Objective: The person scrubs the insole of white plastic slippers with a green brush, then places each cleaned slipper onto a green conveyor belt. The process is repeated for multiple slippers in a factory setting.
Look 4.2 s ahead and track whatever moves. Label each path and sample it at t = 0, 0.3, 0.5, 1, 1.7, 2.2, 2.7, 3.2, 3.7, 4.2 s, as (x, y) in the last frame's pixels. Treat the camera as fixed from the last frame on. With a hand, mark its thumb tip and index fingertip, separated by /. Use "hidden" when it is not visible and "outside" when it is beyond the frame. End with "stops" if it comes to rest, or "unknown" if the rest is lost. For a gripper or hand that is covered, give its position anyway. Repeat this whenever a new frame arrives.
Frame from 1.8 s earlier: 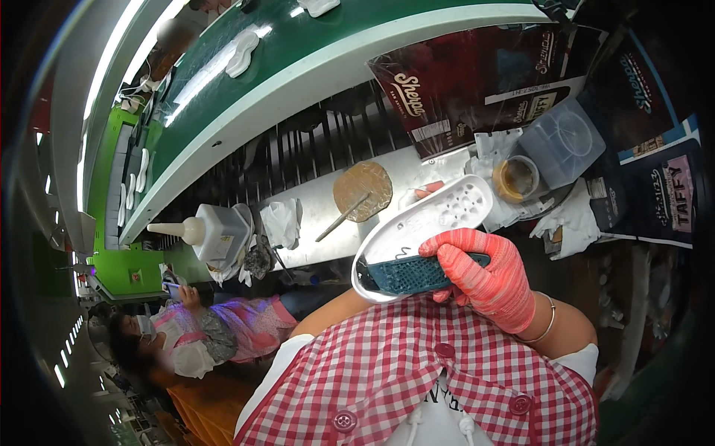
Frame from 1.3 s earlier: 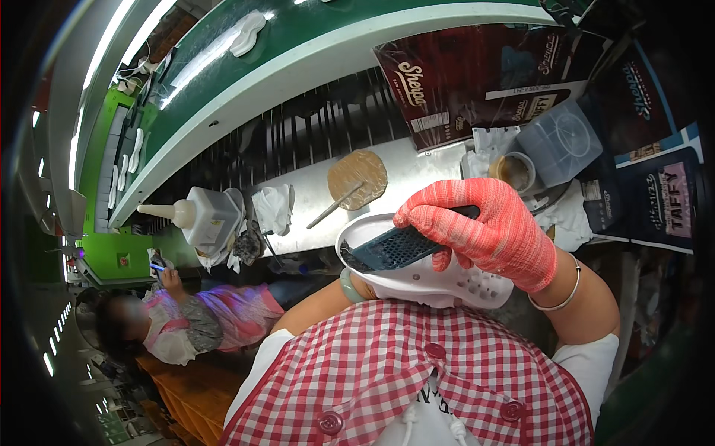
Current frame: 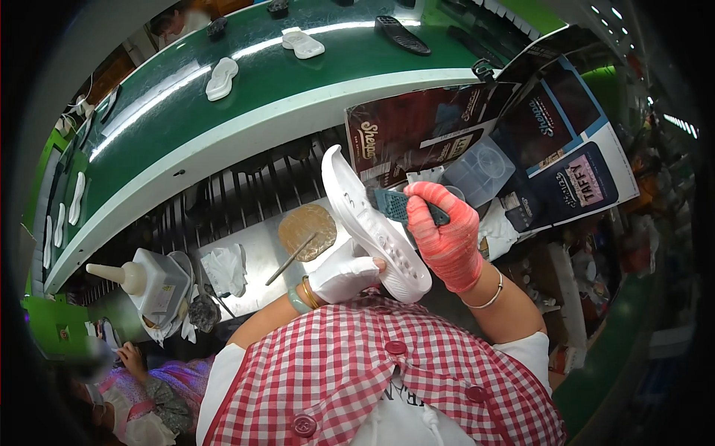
dark green brush: (402, 207) (399, 220) (386, 227) (412, 237) (416, 217) (415, 230) (432, 270) (477, 179) (402, 204) (408, 177)
large white sole marked 13: (371, 229) (347, 215) (335, 207) (315, 212) (378, 280) (367, 264) (355, 269) (341, 199) (346, 246) (340, 243)
left hand: (381, 264)/(396, 235) (359, 245)/(369, 211) (355, 241)/(356, 197) (361, 253)/(313, 184) (360, 253)/(369, 242) (354, 252)/(361, 238) (344, 266)/(332, 223) (326, 217)/(337, 187) (320, 225)/(372, 244) (310, 227)/(362, 242)
right hand: (413, 202)/(411, 191) (412, 221)/(412, 208) (400, 235)/(399, 222) (423, 240)/(422, 228) (429, 211)/(428, 203) (427, 223)/(427, 214) (442, 265)/(442, 255) (507, 179)/(502, 166) (420, 212)/(415, 193) (416, 184)/(415, 171)

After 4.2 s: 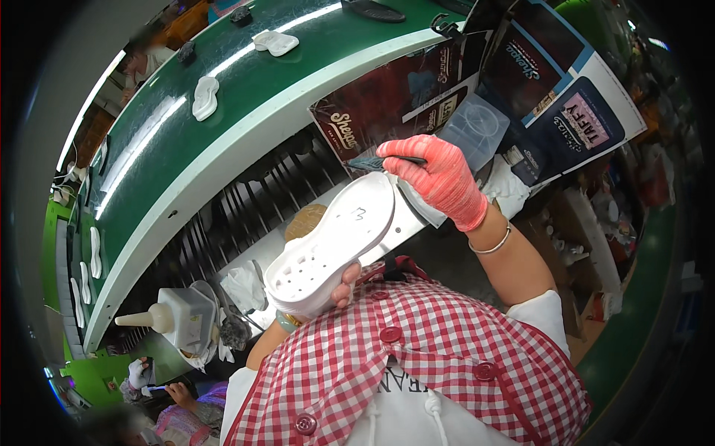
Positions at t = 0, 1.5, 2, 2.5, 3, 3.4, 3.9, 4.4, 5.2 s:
dark green brush: (380, 163) (379, 183) (370, 205) (367, 225) (371, 243) (322, 227) (316, 239) (302, 215) (328, 175)
large white sole marked 13: (331, 245) (355, 227) (351, 225) (330, 213) (321, 210) (320, 223) (318, 221) (313, 228) (155, 145)
left hand: (299, 236)/(351, 240) (333, 240)/(342, 202) (337, 243)/(330, 203) (316, 230)/(305, 196) (304, 224)/(298, 194) (288, 239)/(322, 224) (283, 230)/(323, 225) (276, 238)/(309, 228) (157, 194)/(176, 178)
right hand: (391, 168)/(387, 155) (389, 176)/(387, 165) (380, 194)/(377, 188) (378, 216)/(373, 210) (384, 229)/(377, 224) (355, 245)/(344, 231) (328, 221)/(322, 218) (317, 212)/(311, 200) (368, 174)/(363, 155)

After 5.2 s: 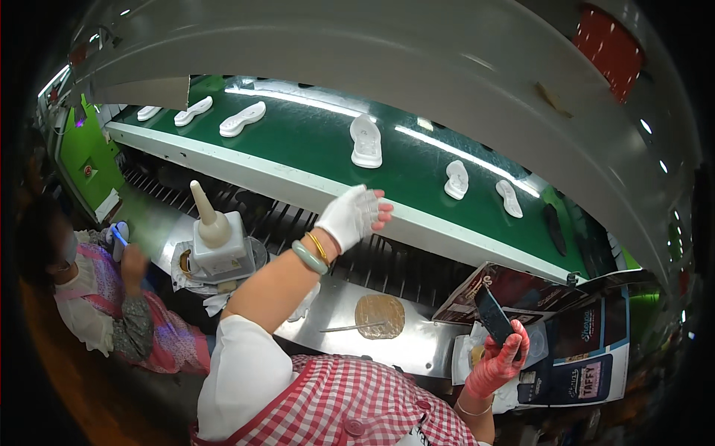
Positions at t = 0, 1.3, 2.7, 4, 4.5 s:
dark green brush: (495, 318) (492, 353) (494, 362) (475, 367) (469, 379)
small white sole marked 7: (242, 118) (348, 159) (437, 350) (457, 351) (457, 359)
left hand: (362, 185)/(383, 194) (334, 167)/(343, 167) (432, 362)/(433, 349) (439, 345)/(452, 353) (449, 374)/(452, 360)
right hand: (520, 336)/(516, 324) (511, 363)/(508, 354) (503, 364)/(500, 362) (489, 367)/(481, 364) (482, 377)/(475, 375)

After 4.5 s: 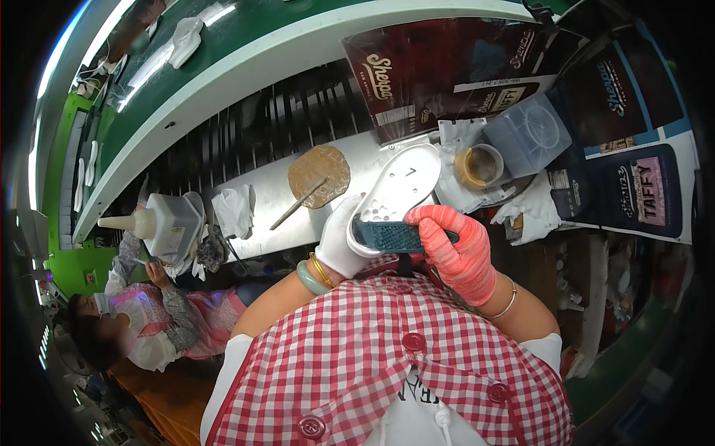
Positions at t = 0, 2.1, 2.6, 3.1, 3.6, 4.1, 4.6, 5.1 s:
dark green brush: (400, 236) (487, 181) (439, 173) (406, 210) (380, 234) (353, 220) (378, 218) (389, 149)
small white sole marked 7: (393, 198) (385, 199) (365, 206) (361, 187) (375, 202) (372, 246) (342, 201) (367, 195)
left hand: (389, 227)/(389, 203) (396, 208)/(388, 178) (350, 156)/(339, 159) (342, 149)/(342, 161) (367, 177)/(386, 181) (389, 285)/(411, 226) (342, 248)/(366, 191) (358, 233)/(377, 158)
right hand: (422, 226)/(412, 224) (507, 179)/(501, 178) (476, 170)/(457, 163) (446, 197)/(426, 194) (419, 211)/(397, 216) (380, 179)/(363, 191) (414, 185)/(399, 189) (399, 142)/(400, 125)

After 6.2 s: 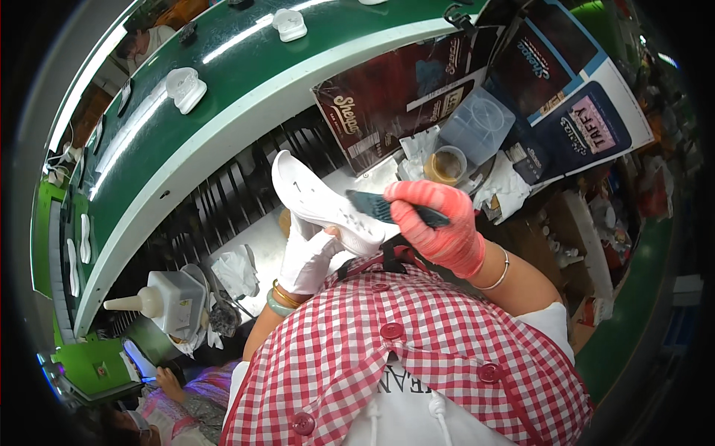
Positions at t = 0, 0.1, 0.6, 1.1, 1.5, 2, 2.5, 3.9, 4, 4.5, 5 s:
dark green brush: (387, 207) (381, 220) (399, 209) (414, 190) (381, 202) (371, 200) (367, 203) (390, 192) (386, 193) (388, 197) (373, 217)
small white sole marked 7: (324, 205) (316, 205) (314, 209) (324, 218) (367, 235) (365, 236) (353, 241) (359, 231) (362, 229) (366, 221) (351, 211)
left hand: (333, 229)/(319, 192) (332, 228)/(314, 191) (351, 236)/(317, 195) (324, 220)/(338, 195) (340, 217)/(379, 224) (334, 219)/(373, 224) (329, 218)/(372, 224) (331, 225)/(369, 229) (334, 225)/(360, 210) (353, 233)/(337, 194) (342, 230)/(324, 195)
right hand: (394, 213)/(391, 200) (394, 220)/(391, 208) (406, 203)/(402, 195) (422, 174)/(417, 177) (404, 202)/(394, 190) (385, 205)/(379, 190) (379, 206)/(373, 191) (398, 188)/(397, 179) (395, 191)/(395, 181) (396, 189)/(393, 182) (382, 214)/(380, 205)

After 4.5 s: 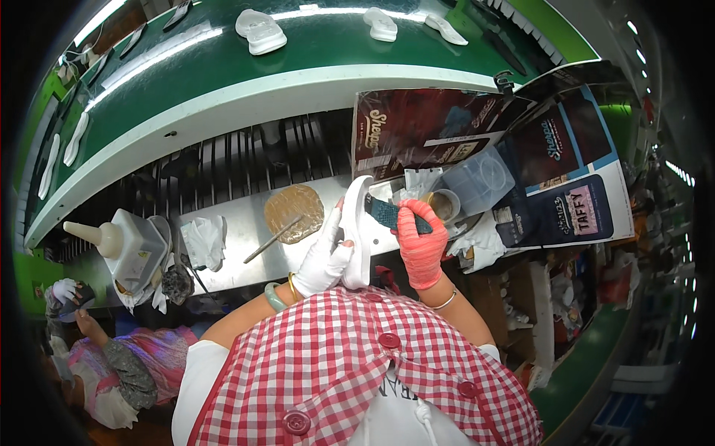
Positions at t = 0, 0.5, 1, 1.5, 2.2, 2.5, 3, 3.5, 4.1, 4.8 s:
dark green brush: (391, 216) (375, 230) (417, 220) (412, 194) (409, 216) (424, 233) (471, 229) (445, 212) (447, 215) (416, 218)
small white sole marked 7: (356, 232) (346, 218) (326, 187) (176, 59) stops
small white sole marked 6: (76, 138) (76, 138) (76, 138) (76, 138) (83, 125) (88, 120) (170, 124) (341, 230) (347, 242) (377, 230)
left hand: (352, 238)/(344, 197) (341, 232)/(331, 194) (299, 198)/(301, 169) (139, 82)/(179, 79) (87, 118)/(82, 133) (97, 111)/(99, 125) (158, 144)/(178, 121) (311, 226)/(347, 225) (327, 242)/(348, 241) (351, 229)/(379, 230)
right hand: (402, 211)/(401, 204) (385, 230)/(386, 221) (440, 218)/(436, 211) (437, 196)/(434, 189) (443, 223)/(433, 217) (455, 242)/(447, 234) (485, 229)/(482, 229) (451, 212)/(453, 211) (460, 212)/(455, 211) (440, 208)/(426, 207)

